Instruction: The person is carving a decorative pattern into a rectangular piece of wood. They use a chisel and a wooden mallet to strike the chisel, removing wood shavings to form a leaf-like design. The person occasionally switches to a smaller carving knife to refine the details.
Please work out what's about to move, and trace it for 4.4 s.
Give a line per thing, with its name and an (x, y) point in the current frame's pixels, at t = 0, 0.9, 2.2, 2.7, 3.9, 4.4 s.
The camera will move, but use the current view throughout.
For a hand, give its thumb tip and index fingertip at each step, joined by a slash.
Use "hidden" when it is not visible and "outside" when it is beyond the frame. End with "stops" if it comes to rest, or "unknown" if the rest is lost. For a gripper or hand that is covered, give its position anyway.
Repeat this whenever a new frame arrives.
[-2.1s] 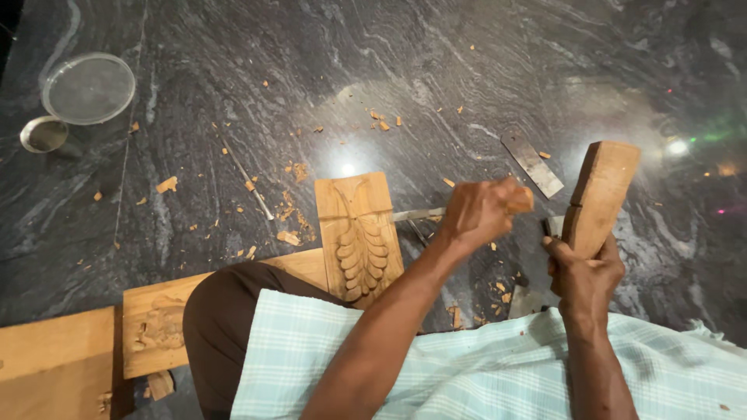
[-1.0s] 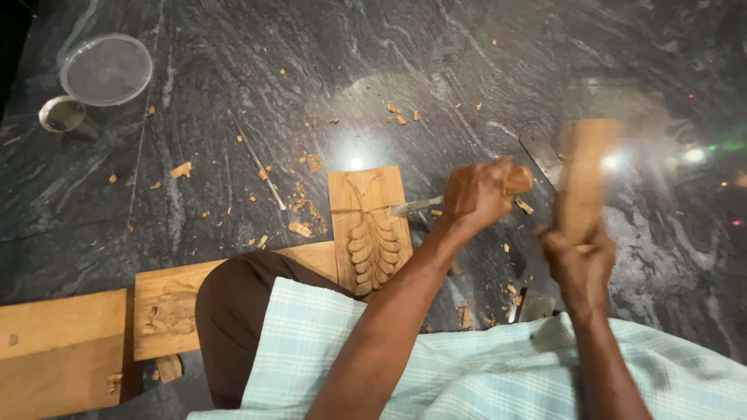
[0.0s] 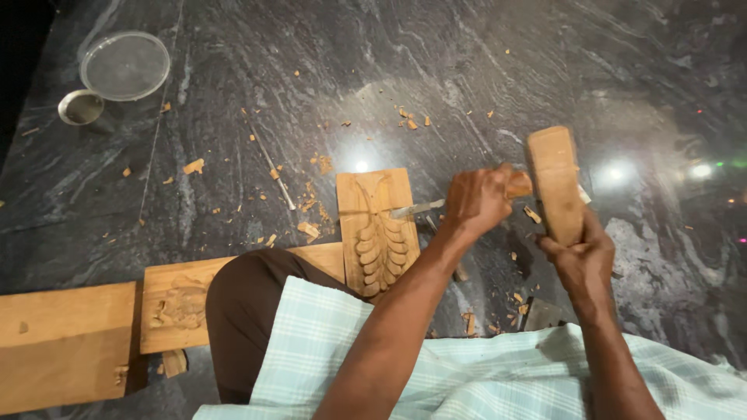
wooden block mallet: (557, 190) (582, 183) (617, 193) (603, 158) (702, 201) (696, 178)
large chisel with orange wooden handle: (461, 199) (458, 195) (474, 200) (472, 192) (493, 197) (488, 191)
left hand: (505, 188)/(508, 177) (501, 182)/(501, 172) (521, 191)/(521, 180) (513, 174)/(511, 165) (540, 181)/(543, 159) (532, 175)/(530, 164)
right hand: (545, 227)/(570, 207) (544, 223)/(569, 210) (558, 234)/(583, 218) (566, 210)/(587, 190) (638, 216)/(663, 215) (615, 210)/(649, 202)

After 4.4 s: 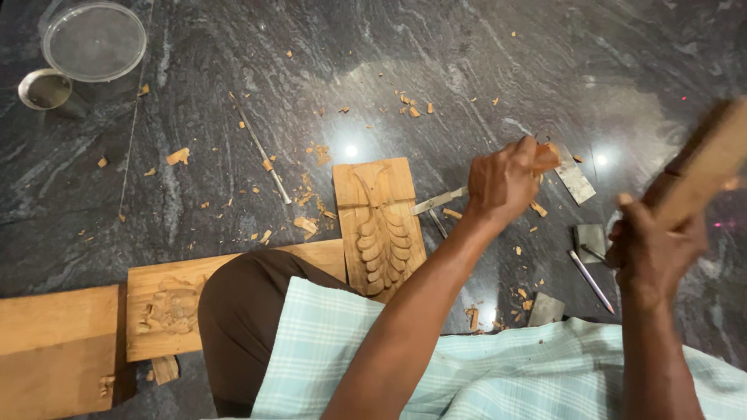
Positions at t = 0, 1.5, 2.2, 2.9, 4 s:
wooden block mallet: (696, 173) (651, 174) (657, 148) (666, 169) (646, 163)
left hand: (530, 167)/(528, 156) (546, 173)/(552, 161) (529, 173)/(530, 163) (545, 170)/(551, 151) (527, 177)/(529, 167)
right hand: (614, 204)/(648, 196) (597, 214)/(625, 199) (586, 197)/(614, 174) (612, 210)/(642, 197) (578, 210)/(602, 191)

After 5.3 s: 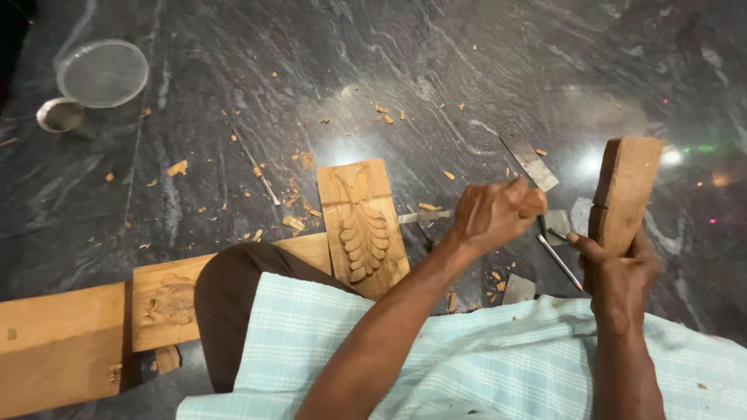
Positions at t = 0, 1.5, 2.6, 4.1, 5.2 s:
wooden block mallet: (621, 201) (553, 200) (600, 191) (555, 190) (634, 193)
large chisel with orange wooden handle: (470, 211) (461, 206) (481, 203) (457, 201) (470, 211)
left hand: (533, 211)/(524, 195) (507, 198)/(507, 185) (529, 198)/(529, 181) (500, 183)/(499, 174) (514, 203)/(513, 191)
right hand: (573, 234)/(599, 221) (541, 233)/(569, 211) (552, 225)/(577, 217) (530, 228)/(557, 202) (574, 221)/(600, 215)

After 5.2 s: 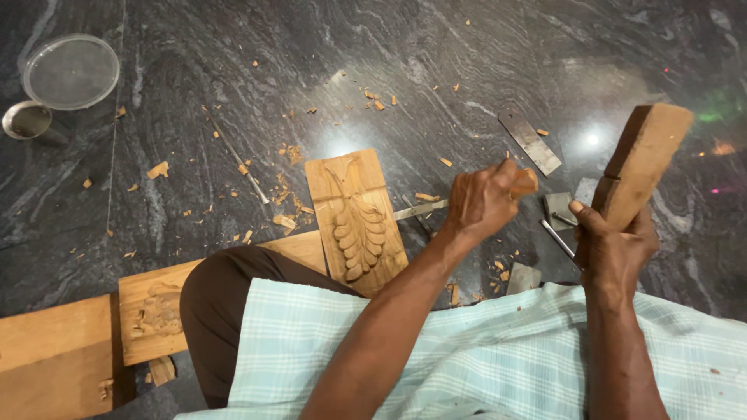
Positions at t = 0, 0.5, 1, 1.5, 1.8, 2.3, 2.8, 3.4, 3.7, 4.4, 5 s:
wooden block mallet: (637, 173) (549, 191) (548, 196) (563, 202) (634, 207) (628, 209) (595, 199) (553, 210) (548, 206) (636, 208) (567, 209)
large chisel with orange wooden handle: (465, 198) (458, 200) (457, 200) (455, 204) (477, 205) (463, 205) (462, 205) (459, 207) (456, 203) (468, 210) (459, 212)
left hand: (511, 188)/(509, 175) (504, 189)/(502, 179) (504, 192)/(501, 181) (501, 196)/(500, 187) (533, 195)/(528, 190) (509, 198)/(508, 186) (506, 199)/(506, 186) (505, 201)/(504, 188) (500, 196)/(499, 182) (513, 204)/(515, 193) (500, 205)/(507, 191)
right hand: (574, 205)/(601, 196) (534, 226)/(563, 201) (536, 231)/(559, 208) (537, 240)/(562, 212) (573, 240)/(601, 231) (573, 240)/(598, 234) (540, 239)/(568, 216) (531, 245)/(561, 219) (524, 246)/(552, 216) (579, 233)/(605, 230) (539, 247)/(571, 221)

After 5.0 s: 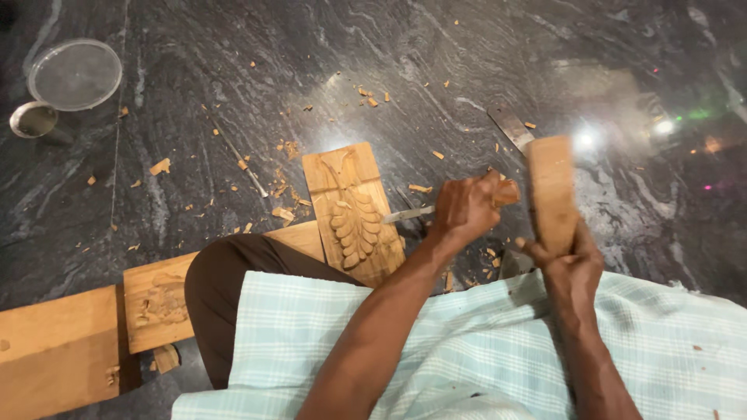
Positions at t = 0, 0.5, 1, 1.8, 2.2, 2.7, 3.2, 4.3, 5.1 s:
wooden block mallet: (552, 199) (625, 197) (630, 196) (568, 197) (579, 205) (498, 193) (508, 206) stops
large chisel with orange wooden handle: (451, 207) (468, 215) (467, 217) (452, 209) (488, 226) (505, 256) (495, 249) (480, 237) (470, 194)
small carving chisel with dark handle: (425, 227) (425, 227) (425, 227) (425, 227) (425, 227) (425, 227) (425, 227) (441, 229) (400, 231)
left hand: (490, 199)/(496, 185) (520, 214)/(532, 217) (520, 212)/(520, 204) (493, 204)/(495, 194) (537, 236)/(545, 238) (554, 289)/(583, 270) (478, 303)/(520, 255) (452, 270)/(477, 226) (402, 242)/(407, 223)
right hand: (527, 237)/(557, 211) (568, 225)/(596, 218) (571, 223)/(600, 222) (531, 240)/(565, 211) (543, 233)/(557, 222) (505, 234)/(505, 218) (493, 236)/(476, 230) (478, 221)/(473, 206) (447, 212)/(455, 210)

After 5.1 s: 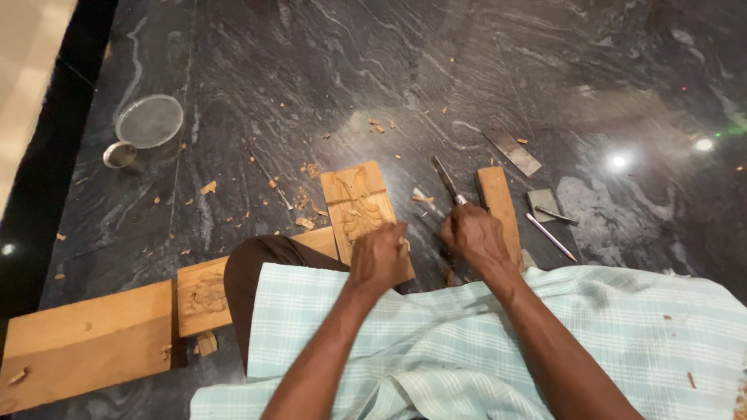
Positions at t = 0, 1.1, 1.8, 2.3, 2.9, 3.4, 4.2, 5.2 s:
wooden block mallet: (500, 212) (496, 212) (511, 183) (488, 180) (403, 168) (485, 153) (393, 175) (453, 163)
large chisel with orange wooden handle: (458, 199) (472, 205) (472, 205) (472, 205) (472, 205) (472, 205) hidden hidden
small carving chisel with dark handle: (400, 237) (356, 195) (356, 196) (365, 198) (371, 200) (353, 193) (375, 201) (373, 200)
left hand: (403, 247)/(407, 230) (370, 201)/(365, 196) (373, 199)/(375, 199) (378, 202)/(377, 213) (383, 204)/(379, 203) (366, 196)/(370, 196) (382, 203)/(379, 196) (384, 208)/(385, 204)
right hand: (444, 220)/(452, 218) (489, 224)/(509, 217) (503, 220)/(514, 206) (481, 223)/(503, 202) (436, 210)/(427, 154) (479, 208)/(508, 149) (429, 210)/(412, 156) (459, 215)/(481, 155)

